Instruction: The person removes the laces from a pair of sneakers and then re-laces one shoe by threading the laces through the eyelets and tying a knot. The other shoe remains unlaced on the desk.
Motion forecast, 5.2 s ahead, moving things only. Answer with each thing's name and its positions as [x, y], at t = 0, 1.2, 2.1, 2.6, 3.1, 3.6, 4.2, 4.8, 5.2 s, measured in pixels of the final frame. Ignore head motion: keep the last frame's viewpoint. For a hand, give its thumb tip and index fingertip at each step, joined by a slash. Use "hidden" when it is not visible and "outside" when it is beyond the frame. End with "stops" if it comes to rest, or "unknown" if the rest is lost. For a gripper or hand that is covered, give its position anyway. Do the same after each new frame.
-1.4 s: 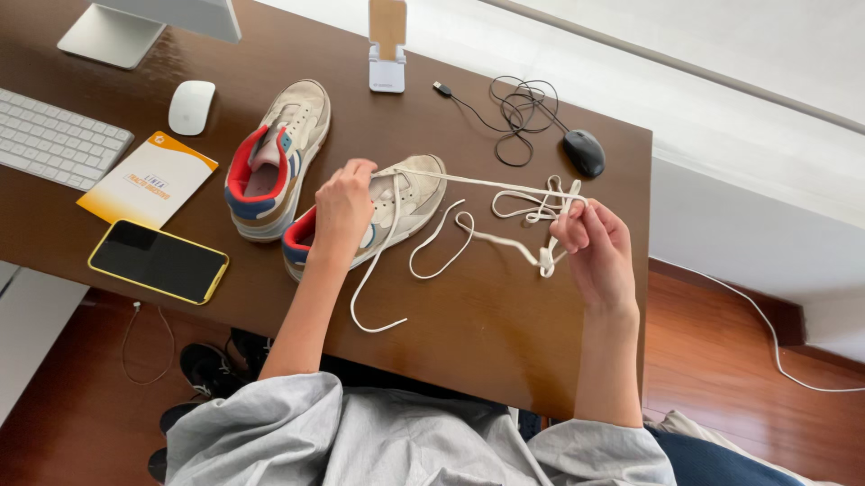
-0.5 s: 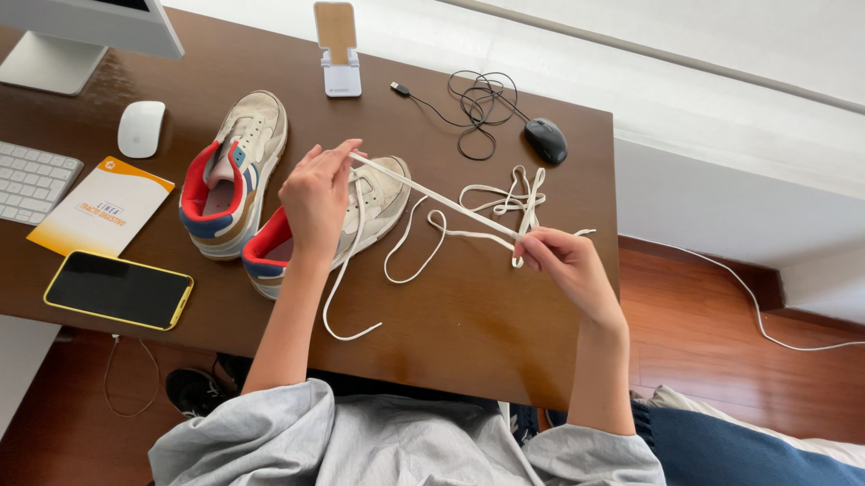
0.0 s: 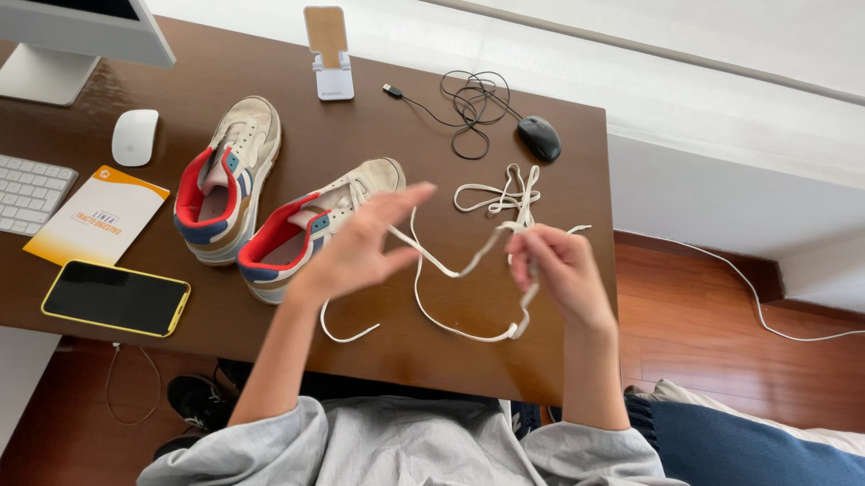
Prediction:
white shoelace: [453, 273] [350, 132] [396, 207] [355, 171] [355, 165] [345, 163] [357, 166] stops
left hand: [420, 257]/[426, 188] [150, 86]/[170, 88] [358, 202]/[359, 194] [365, 209]/[364, 195] [356, 202]/[361, 186] [375, 206]/[365, 188] stops
right hand: [529, 237]/[514, 255] [715, 241]/[711, 251] [454, 186]/[446, 190] [384, 218]/[384, 205] [391, 206]/[375, 191] [384, 208]/[380, 193] [389, 200]/[387, 187] [389, 203]/[388, 194] [385, 203]/[386, 195]

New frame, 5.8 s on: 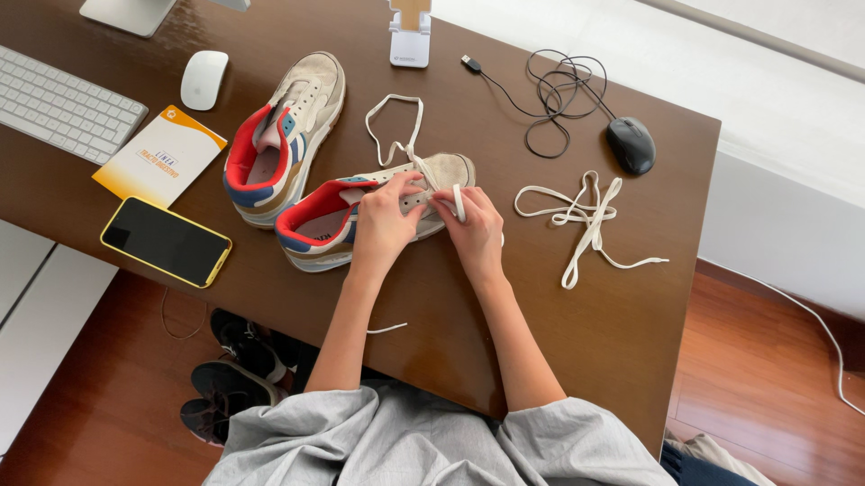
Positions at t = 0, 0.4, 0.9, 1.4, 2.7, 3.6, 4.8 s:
beige sneaker with red lining: [365, 216] [385, 220] [385, 223] [385, 221] [394, 217] [389, 220] [386, 217]
left hand: [422, 206]/[417, 176] [406, 190]/[421, 174] [406, 187]/[417, 187] [384, 199]/[386, 192] [404, 191]/[417, 183] [418, 184]/[440, 160] [356, 196]/[347, 185]
right hand: [435, 201]/[437, 194] [435, 203]/[441, 197] [434, 205]/[436, 195] [437, 203]/[440, 194] [439, 204]/[439, 197] [423, 206]/[434, 185] [460, 191]/[469, 178]

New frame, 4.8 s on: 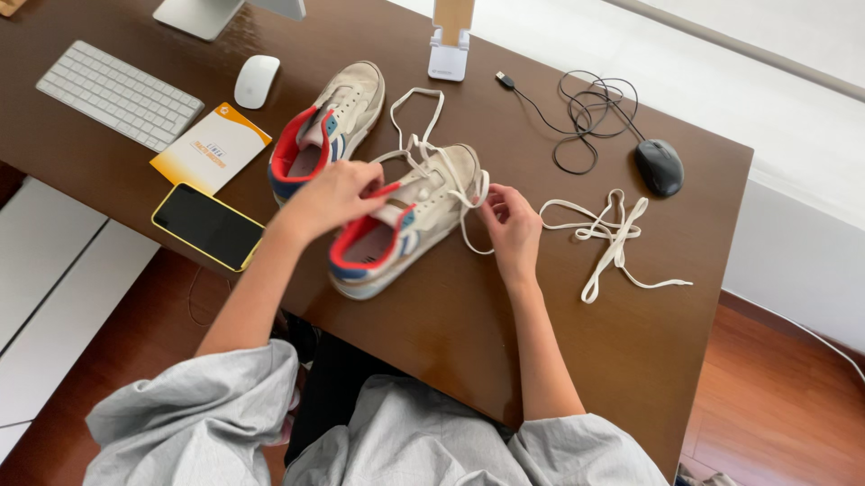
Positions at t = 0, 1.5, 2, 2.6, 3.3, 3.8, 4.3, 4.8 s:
beige sneaker with red lining: [408, 220] [447, 250] [433, 241] [443, 238] [430, 241] [427, 240] [431, 240] [435, 240]
white shoelace: [439, 159] [402, 170] [393, 183] [411, 199] [402, 180] [413, 212] [428, 235] [433, 210]
left hand: [381, 199]/[372, 188] [439, 254]/[426, 245] [444, 247]/[421, 249] [436, 244]/[419, 246] [432, 246]/[408, 226] [433, 239]/[407, 201] [435, 239]/[410, 200] [411, 201]/[404, 188]
right hand: [480, 199]/[490, 187] [464, 206]/[465, 206] [439, 246]/[432, 233] [456, 347]/[463, 336] [444, 212]/[438, 207] [447, 264]/[441, 253] [528, 333]/[508, 325] [440, 215]/[437, 177]

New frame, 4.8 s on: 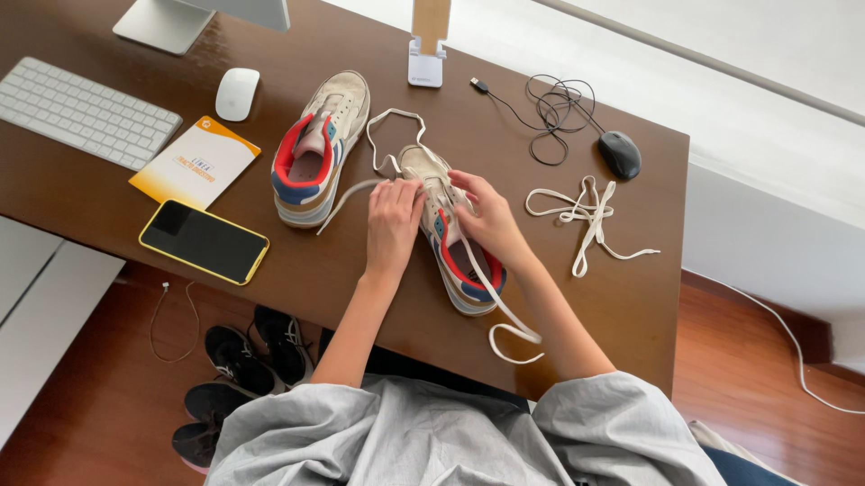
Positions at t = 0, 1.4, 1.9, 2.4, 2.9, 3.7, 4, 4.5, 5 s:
white shoelace: [446, 203] [439, 249] [433, 213] [433, 194] [434, 175] [428, 170] [435, 184] [431, 181] [448, 211]
left hand: [425, 195]/[418, 183] [448, 315]/[445, 308] [411, 163]/[403, 163] [412, 170]/[410, 161] [381, 162]/[376, 157] [390, 177]/[369, 147] [445, 215]/[418, 199] [447, 224]/[422, 211] [445, 219]/[423, 211]
right hand: [454, 206]/[449, 171] [462, 198]/[450, 175] [445, 165]/[450, 152] [462, 166]/[461, 154] [469, 162]/[472, 150] [478, 154]/[491, 130] [454, 223]/[458, 217] [470, 230]/[463, 223] [472, 240]/[463, 233]

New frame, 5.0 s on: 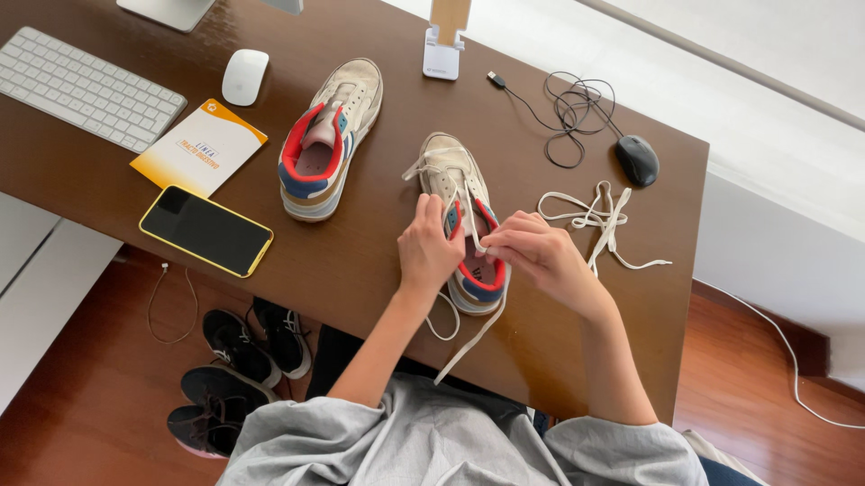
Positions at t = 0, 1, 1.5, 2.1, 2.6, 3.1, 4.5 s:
white shoelace: [468, 216] [480, 229] [470, 194] [469, 191] [469, 190] [476, 195] [539, 208]
left hand: [463, 223]/[441, 214] [504, 296]/[505, 294] [464, 258]/[451, 233] [457, 216]/[463, 200] [474, 226]/[476, 224] [469, 217]/[469, 207] [426, 187]/[427, 179]
right hand: [494, 250]/[485, 243] [489, 205]/[476, 176] [473, 198]/[476, 188] [467, 200]/[476, 194] [475, 192]/[478, 188] [489, 196]/[486, 206] [667, 233]/[645, 249]

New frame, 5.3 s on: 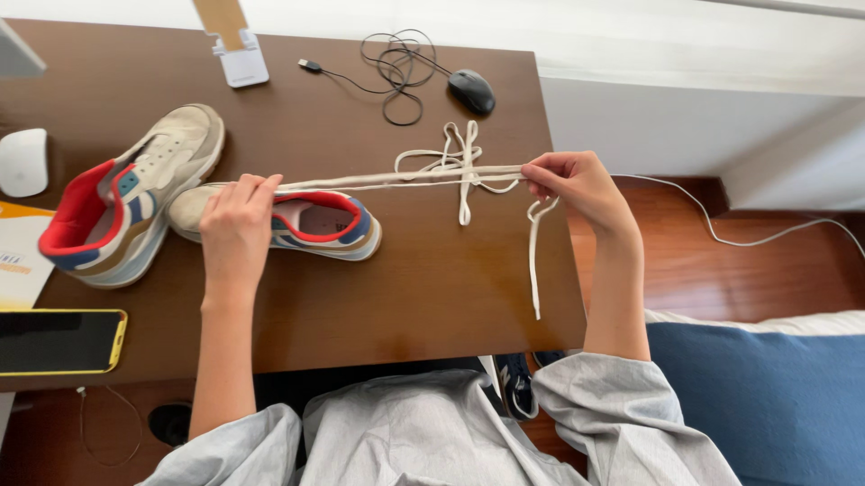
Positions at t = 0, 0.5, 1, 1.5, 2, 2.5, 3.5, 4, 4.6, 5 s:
beige sneaker with red lining: [281, 220] [280, 218] [263, 216] [263, 216] [263, 216] [263, 216] [263, 216] [276, 206] [283, 211] [290, 211]
white shoelace: [399, 178] [482, 202] [494, 216] [515, 208] [554, 229] [536, 243] [446, 243] [446, 243] [420, 233] [422, 232]
left hand: [268, 196]/[275, 178] [300, 183]/[308, 176] [376, 198]/[387, 182] [478, 200]/[494, 189] [525, 201]/[542, 187] [505, 220]/[526, 206] [340, 221]/[343, 193] [221, 210]/[204, 194] [223, 191]/[221, 190] [232, 197]/[219, 196]
right hand: [526, 169]/[523, 180] [635, 210]/[626, 210] [620, 227]/[613, 220] [649, 229]/[637, 224] [616, 301]/[606, 295] [586, 290]/[579, 290] [527, 223]/[527, 206] [296, 175]/[290, 165] [252, 189]/[249, 179] [257, 187]/[253, 180]

